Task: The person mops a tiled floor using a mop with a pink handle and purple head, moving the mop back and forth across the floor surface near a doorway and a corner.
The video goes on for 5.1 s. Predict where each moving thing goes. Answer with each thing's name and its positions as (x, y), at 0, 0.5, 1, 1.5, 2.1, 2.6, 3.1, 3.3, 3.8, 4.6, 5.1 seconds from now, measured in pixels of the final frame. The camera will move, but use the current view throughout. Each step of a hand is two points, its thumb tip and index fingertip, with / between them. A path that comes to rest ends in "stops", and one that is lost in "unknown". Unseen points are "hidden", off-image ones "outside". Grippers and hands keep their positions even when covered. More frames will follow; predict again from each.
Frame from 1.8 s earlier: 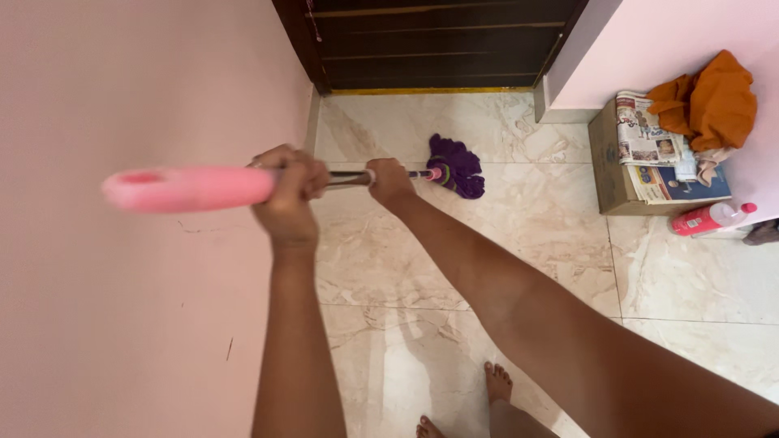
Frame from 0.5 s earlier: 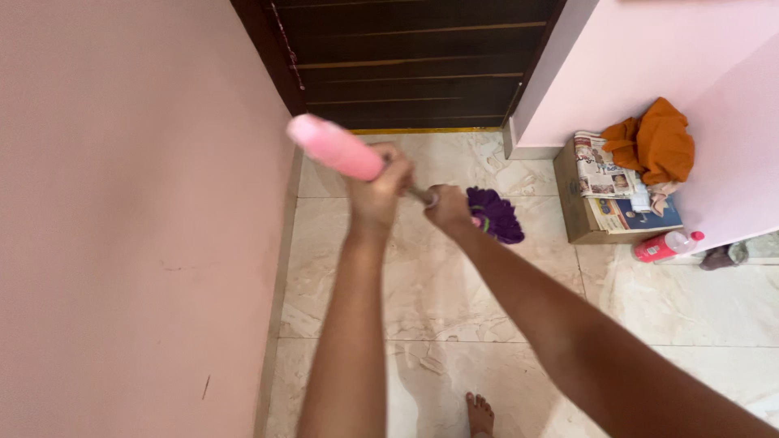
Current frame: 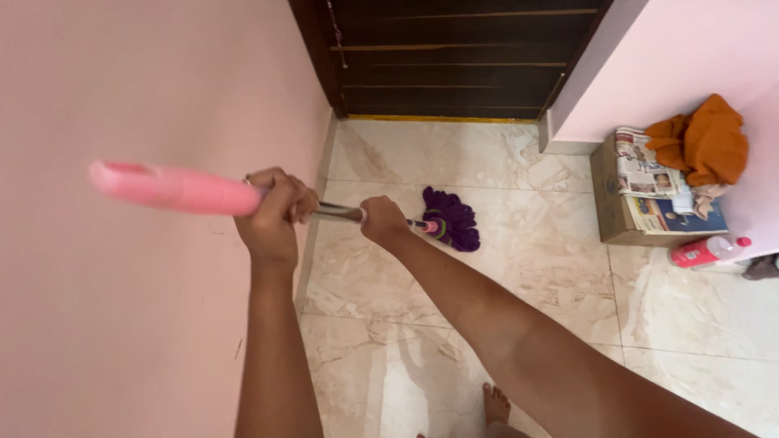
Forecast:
mop with pink handle and purple head: (355, 215) (457, 206) (595, 181) (586, 174) (432, 222) (275, 297) (413, 295) (500, 295) (572, 294) (308, 347) (386, 366)
left hand: (290, 186)/(283, 211) (447, 200)/(439, 214) (628, 179)/(618, 182) (647, 172)/(631, 168) (411, 224)/(401, 238) (192, 347)/(177, 379) (364, 330)/(358, 354) (479, 320)/(477, 341) (626, 327)/(612, 341) outside outside
right hand: (362, 217)/(361, 215) (456, 211)/(456, 207) (573, 177)/(572, 176) (580, 186)/(585, 187) (433, 221)/(434, 219) (294, 281)/(293, 282) (414, 280)/(408, 274) (488, 283)/(484, 273) (537, 276)/(543, 272) (311, 323)/(311, 320) (387, 335)/(382, 333)

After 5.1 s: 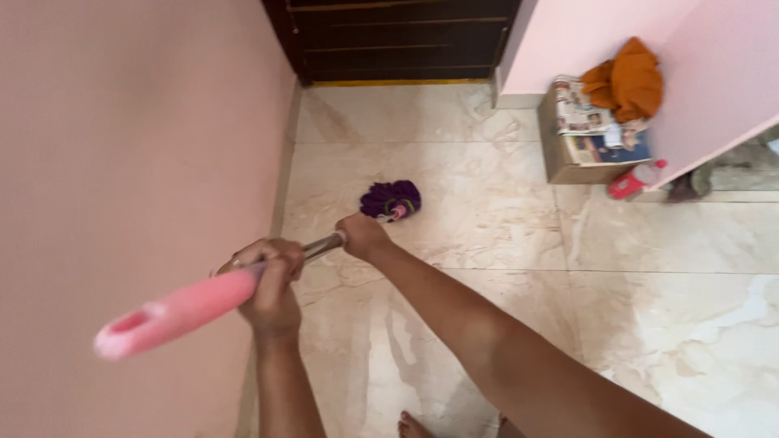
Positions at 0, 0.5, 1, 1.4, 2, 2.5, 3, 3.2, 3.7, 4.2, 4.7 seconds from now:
mop with pink handle and purple head: (336, 240) (562, 220) (625, 238) (653, 218) (703, 213) (680, 254) (629, 263) (590, 250) (606, 182) (751, 157) (757, 129)
left hand: (282, 259)/(276, 275) (601, 220)/(599, 231) (703, 237)/(694, 234) (732, 222)/(717, 219) outside/(763, 221) (746, 270)/(725, 262) (701, 282)/(685, 278) (655, 261)/(640, 261) (703, 113)/(690, 126) (734, 103)/(718, 118) (718, 74)/(691, 103)
right hand: (345, 240)/(341, 239) (538, 226)/(538, 218) (588, 227)/(588, 214) (601, 211)/(601, 199) (647, 212)/(635, 206) (642, 243)/(651, 238) (595, 252)/(605, 246) (559, 243)/(570, 236) (565, 206)/(570, 192) (582, 209)/(580, 199) (621, 193)/(629, 182)

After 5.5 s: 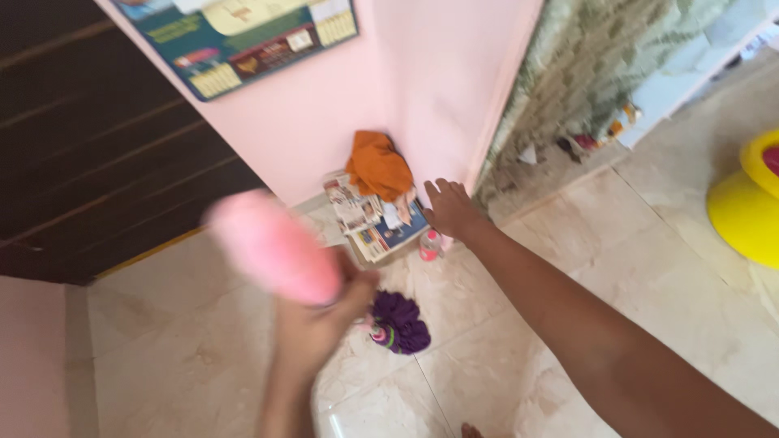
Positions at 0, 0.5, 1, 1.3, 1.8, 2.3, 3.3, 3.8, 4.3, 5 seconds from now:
mop with pink handle and purple head: (331, 290) (416, 213) (379, 258) (383, 259) (382, 234) (382, 224) (370, 196) (372, 178) (373, 172) (379, 172)
left hand: (372, 276)/(365, 290) (456, 200)/(443, 224) (401, 177)/(395, 201) (406, 176)/(391, 197) (409, 226)/(397, 236) (407, 220)/(393, 227) (393, 221)/(386, 232) (392, 204)/(386, 213) (393, 190)/(389, 199) (397, 173)/(388, 183)
right hand: (427, 211)/(427, 182) (409, 201)/(404, 170) (407, 204)/(401, 170) (398, 214)/(390, 178) (395, 231)/(395, 197) (418, 237)/(408, 200) (417, 235)/(410, 203) (412, 234)/(412, 198) (420, 256)/(423, 225) (440, 251)/(434, 241)

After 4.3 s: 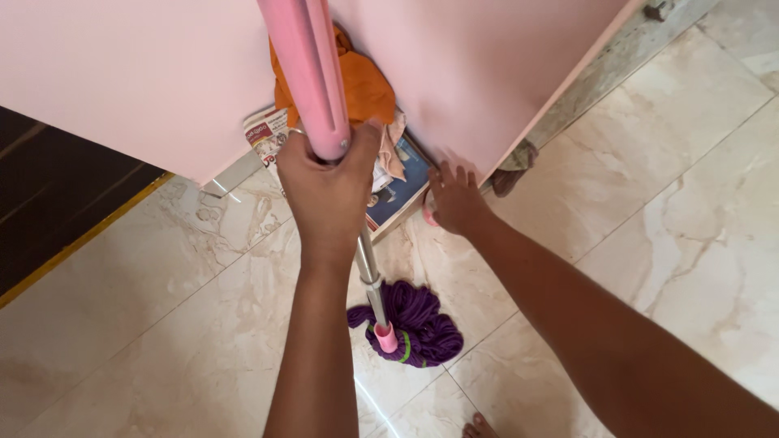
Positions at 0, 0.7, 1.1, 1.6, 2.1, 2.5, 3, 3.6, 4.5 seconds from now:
mop with pink handle and purple head: (312, 79) (323, 76) (320, 72) outside outside (414, 1) outside (272, 219) (327, 352)
plastic bottle with red label and cap: (431, 211) (435, 197) (444, 228) (456, 251) (495, 232) (492, 233) (499, 217) (476, 226) (438, 205)
left hand: (372, 119)/(365, 143) (372, 68)/(355, 102) (375, 92)/(356, 124) (470, 89)/(452, 102) (427, 34)/(411, 69) (466, 67)/(455, 86) (513, 41)/(498, 55) (391, 259)/(370, 270) (326, 307)/(308, 309)
right hand: (434, 216)/(432, 168) (460, 201)/(449, 187) (465, 243)/(451, 229) (478, 264)/(463, 243) (509, 239)/(503, 214) (514, 242)/(509, 219) (513, 228)/(507, 205) (490, 233)/(479, 210) (454, 198)/(438, 192)

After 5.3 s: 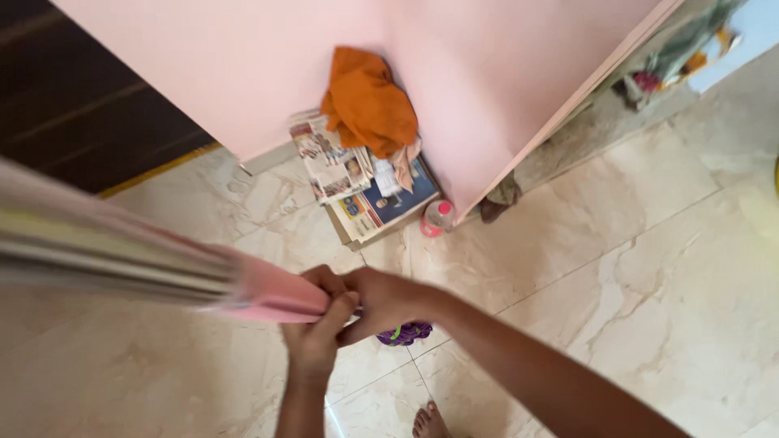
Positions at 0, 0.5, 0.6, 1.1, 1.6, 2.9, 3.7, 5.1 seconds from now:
mop with pink handle and purple head: (278, 294) outside outside outside outside outside outside outside
right hand: (347, 347)/(325, 310) (313, 380)/(316, 363) (318, 393)/(311, 365) outside/(269, 436) outside outside outside outside

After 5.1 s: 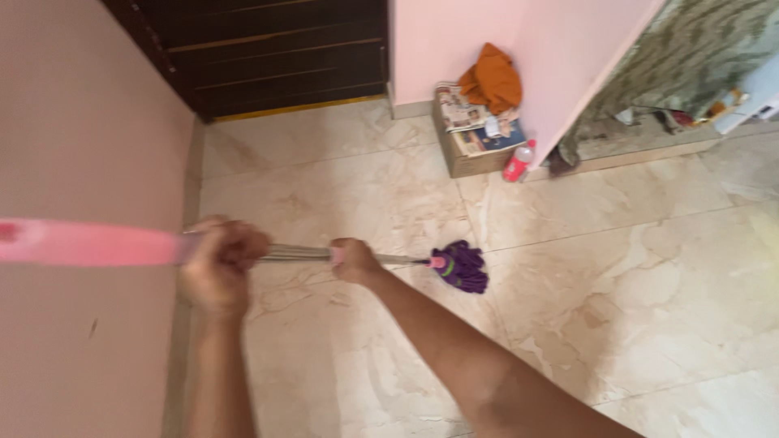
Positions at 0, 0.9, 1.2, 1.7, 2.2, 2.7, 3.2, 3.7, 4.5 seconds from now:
mop with pink handle and purple head: (331, 254) (449, 248) (535, 216) (552, 206) (334, 285) (174, 417) (363, 349) (528, 318) outside
left hand: (230, 229)/(221, 252) (412, 259)/(406, 276) (530, 214)/(524, 227) (557, 203)/(548, 211) (255, 326)/(249, 348) outside outside (544, 354)/(536, 372) outside
right hand: (338, 264)/(335, 256) (448, 259)/(442, 251) (525, 231)/(520, 221) (537, 220)/(539, 211) (346, 282)/(343, 276) (207, 381)/(202, 374) (374, 327)/(366, 318) (513, 310)/(518, 300) (192, 432)/(187, 420)

